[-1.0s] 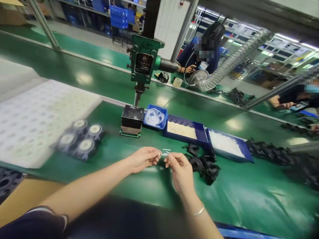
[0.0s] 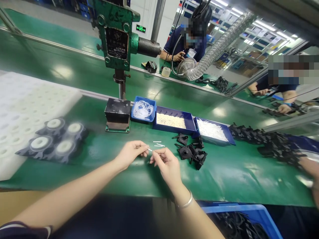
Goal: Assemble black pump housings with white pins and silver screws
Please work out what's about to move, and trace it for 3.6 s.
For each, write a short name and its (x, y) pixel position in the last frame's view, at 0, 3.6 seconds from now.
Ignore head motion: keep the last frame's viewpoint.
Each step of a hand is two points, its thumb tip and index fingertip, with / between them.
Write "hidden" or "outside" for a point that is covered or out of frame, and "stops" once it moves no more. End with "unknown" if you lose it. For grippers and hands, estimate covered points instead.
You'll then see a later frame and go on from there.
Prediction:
black pump cover with spout: (185, 153) (127, 131)
white pin: (150, 150) (143, 126)
left hand: (150, 146)/(148, 151) (129, 129)/(134, 127)
right hand: (154, 153)/(153, 155) (142, 126)/(140, 128)

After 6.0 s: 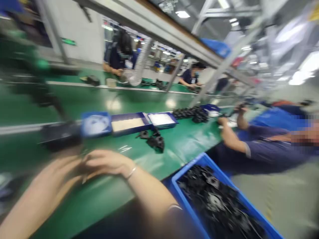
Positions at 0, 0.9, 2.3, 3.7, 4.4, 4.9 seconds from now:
press lever with red knob: (95, 20) (95, 20) (95, 20) (95, 20) (102, 89) (109, 86)
black pump housing with white rotor: hidden (42, 202) (59, 181) (18, 140) (35, 127) (39, 126)
black pump cover with spout: (83, 158) (85, 156) (69, 166) (30, 130) (43, 121) (45, 120)
right hand: (89, 166)/(85, 163) (86, 152)/(89, 151) (64, 169)/(76, 165) (5, 25)/outside outside/(11, 151) outside/(47, 133)

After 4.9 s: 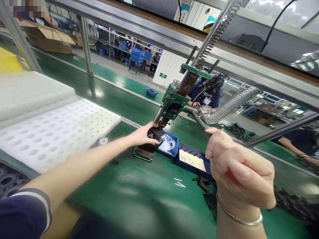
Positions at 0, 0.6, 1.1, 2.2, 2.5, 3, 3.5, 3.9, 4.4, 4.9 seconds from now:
press lever with red knob: (205, 127) (202, 132) (200, 129) (245, 79) (204, 97) stops
black pump housing with white rotor: (155, 135) (155, 136) (154, 135) (153, 186) (154, 186) (154, 187) (153, 188) (154, 189) (157, 190) (157, 186)
black pump cover with spout: (157, 132) (157, 132) (156, 132) (156, 180) (156, 181) (156, 183) (155, 183) (156, 184) (158, 183) (158, 181)
left hand: (159, 144)/(157, 128) (161, 144)/(158, 129) (159, 144)/(157, 128) (156, 198)/(159, 175) (156, 196)/(160, 179) (155, 193)/(161, 176) (156, 190)/(161, 175) (153, 195)/(162, 176) (152, 186)/(160, 177) (153, 187)/(160, 174)
right hand: (228, 163)/(221, 180) (219, 166)/(211, 178) (213, 163)/(209, 179) (294, 56)/(262, 49) (218, 113)/(220, 102) (189, 180)/(186, 178) (208, 181)/(204, 178) (170, 200)/(172, 183) (151, 199)/(156, 183) (159, 200)/(162, 185)

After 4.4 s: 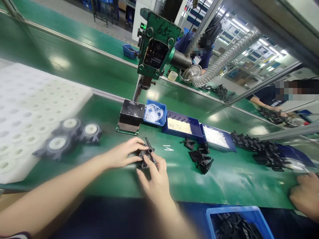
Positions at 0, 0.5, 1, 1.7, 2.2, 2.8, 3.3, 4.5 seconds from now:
black pump housing with white rotor: (148, 159) (147, 156) (232, 170) (248, 163) stops
black pump cover with spout: (149, 153) (148, 151) (235, 168) (249, 160) stops
left hand: (141, 160)/(149, 149) (142, 160)/(149, 146) (141, 160)/(148, 146) (153, 163)/(156, 157) (178, 143)/(176, 143) (174, 126)/(174, 127) (173, 126)/(173, 127) (150, 132)/(149, 134)
right hand: (142, 170)/(145, 156) (150, 170)/(151, 157) (241, 171)/(246, 167) (224, 142)/(221, 142) (222, 143)/(218, 144) (219, 140)/(217, 139) (184, 151)/(182, 150) (157, 137)/(155, 140)

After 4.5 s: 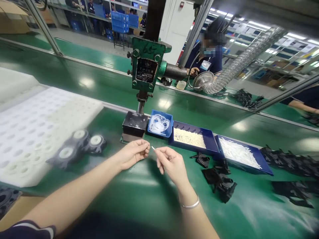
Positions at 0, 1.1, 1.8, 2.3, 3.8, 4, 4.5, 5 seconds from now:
white pin: (154, 149) (153, 149) (152, 151) (154, 153) hidden hidden hidden (211, 156)
left hand: (149, 144)/(149, 146) (150, 147)/(152, 150) (151, 147)/(149, 146) (152, 151)/(149, 151) (152, 157)/(151, 156) (151, 157)/(151, 157) (152, 157)/(154, 146) (156, 165)/(160, 154)
right hand: (156, 151)/(154, 154) (154, 152)/(153, 155) (154, 155)/(154, 155) (158, 158)/(155, 158) (151, 157)/(150, 159) (151, 157)/(151, 160) (179, 147)/(176, 148) (210, 158)/(206, 158)

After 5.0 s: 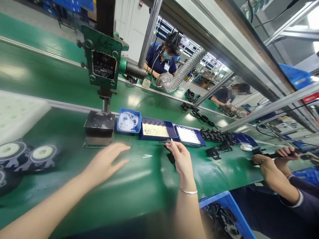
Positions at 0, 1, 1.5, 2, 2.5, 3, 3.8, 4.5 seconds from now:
black pump housing with white rotor: (43, 155) (43, 155) (43, 155) (43, 155) (43, 155) (52, 160) (106, 164) (101, 169)
black pump cover with spout: (168, 143) (117, 142) (121, 143) (123, 143) (127, 145) (128, 147) (119, 149) (119, 156)
white pin: (171, 140) (122, 143) (121, 145) (123, 147) (119, 158) (117, 158) hidden hidden
left hand: (128, 160)/(131, 148) (111, 135)/(119, 137) (116, 139)/(122, 135) (120, 146)/(125, 137) (121, 153)/(127, 149) (50, 170)/(72, 144) (111, 176)/(105, 142) (109, 176)/(110, 155)
right hand: (170, 142)/(168, 143) (123, 147)/(121, 148) (123, 147)/(122, 151) (125, 148)/(124, 154) (129, 145)/(121, 140) (126, 146)/(122, 144) (109, 147)/(113, 148) (102, 160)/(111, 160)

